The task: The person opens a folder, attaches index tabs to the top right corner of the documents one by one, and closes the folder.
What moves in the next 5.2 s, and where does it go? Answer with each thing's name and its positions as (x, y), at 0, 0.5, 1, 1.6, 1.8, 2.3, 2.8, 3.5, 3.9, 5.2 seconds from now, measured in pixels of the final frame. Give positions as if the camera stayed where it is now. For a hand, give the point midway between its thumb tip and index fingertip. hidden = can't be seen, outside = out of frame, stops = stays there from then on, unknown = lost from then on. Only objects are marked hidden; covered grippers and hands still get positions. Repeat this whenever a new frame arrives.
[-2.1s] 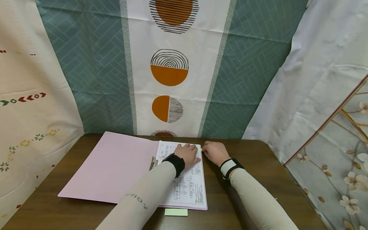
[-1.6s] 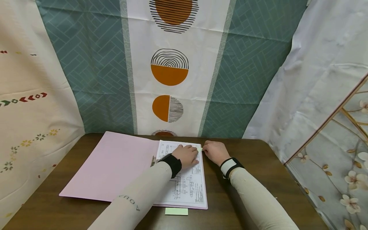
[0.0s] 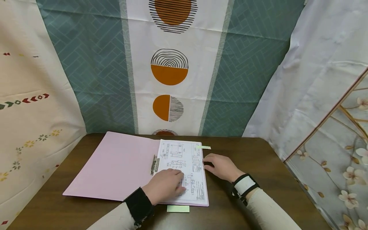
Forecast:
printed technical drawing sheet: (181, 167) (181, 167) (181, 167) (179, 166) (179, 165) (179, 165) (178, 164) (168, 157) (159, 156) (137, 160)
green index tab: (203, 147) (203, 147) (203, 147) (203, 147) (203, 147) (203, 147) (203, 147) (170, 118) (152, 119) (126, 139)
left hand: (182, 184) (184, 195) (185, 199) (182, 192) (183, 189) (183, 190) (180, 186) (155, 178) (144, 179) (144, 179)
right hand: (202, 166) (201, 180) (202, 189) (204, 184) (204, 181) (204, 182) (199, 189) stops

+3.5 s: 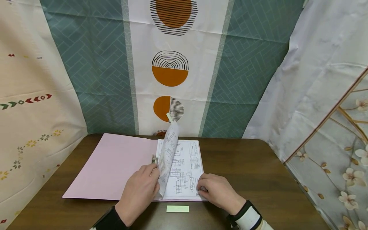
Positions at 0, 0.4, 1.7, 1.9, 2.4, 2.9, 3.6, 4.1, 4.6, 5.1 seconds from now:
printed technical drawing sheet: (167, 157) (159, 156) (137, 159) (135, 161) (132, 164) (132, 164) (135, 162) stops
green index tab: (170, 118) (152, 119) (127, 138) (123, 139) stops
left hand: (154, 178) (144, 179) (144, 179) (156, 173) (160, 174) (157, 175) (161, 175) (169, 181) (173, 199) (173, 214)

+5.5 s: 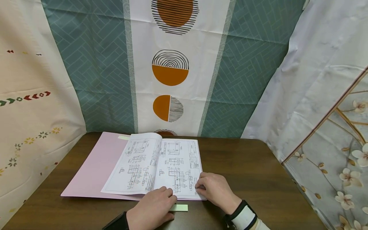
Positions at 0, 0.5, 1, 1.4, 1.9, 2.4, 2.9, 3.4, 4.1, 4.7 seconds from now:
green index tab pad: (180, 208) (179, 207) (179, 210) (180, 211) (180, 211) (179, 205) (183, 180) (180, 169) stops
left hand: (172, 214) (170, 213) (170, 213) (170, 211) (172, 212) (171, 207) (176, 182) (174, 172) stops
right hand: (195, 191) (195, 191) (194, 191) (194, 191) (195, 191) (195, 191) (194, 192) (194, 192) (182, 170) (182, 170)

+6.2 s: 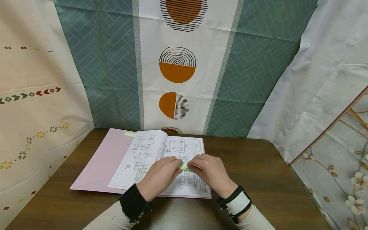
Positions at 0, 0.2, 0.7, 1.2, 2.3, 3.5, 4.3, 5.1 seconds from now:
green index tab pad: (185, 168) (186, 169) (186, 172) (183, 171) (184, 198) (185, 206) (181, 206) (181, 206)
green index tab: hidden (185, 166) (186, 167) (186, 166) (189, 164) (188, 165) (191, 163) (197, 157)
left hand: (180, 170) (181, 171) (181, 173) (178, 173) (179, 199) (178, 201) (181, 183) (180, 185)
right hand: (187, 168) (188, 168) (188, 167) (188, 166) (192, 164) (191, 166) (194, 163) (199, 159)

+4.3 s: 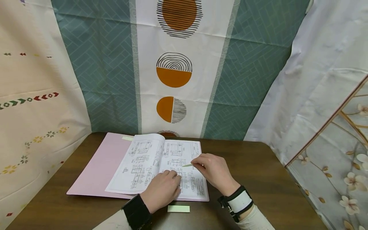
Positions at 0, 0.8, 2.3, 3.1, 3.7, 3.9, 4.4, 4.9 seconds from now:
green index tab: (188, 165) (194, 160) (198, 144) stops
left hand: (178, 186) (178, 188) (172, 182) (172, 182) (172, 183) (172, 183) (173, 183) (180, 171)
right hand: (191, 165) (197, 161) (200, 144) (201, 147) stops

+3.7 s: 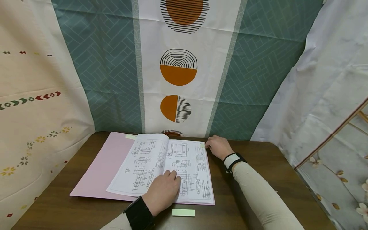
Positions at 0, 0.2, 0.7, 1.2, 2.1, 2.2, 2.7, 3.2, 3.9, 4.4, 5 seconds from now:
left hand: (176, 185) (177, 185) (177, 185) (184, 173) (201, 154) (201, 153) (201, 151) (201, 153) (200, 151) (192, 167) (189, 191)
right hand: (206, 147) (205, 148) (205, 148) (205, 149) (205, 149) (206, 149) (206, 149) (206, 149) (206, 149) (205, 151) (207, 169)

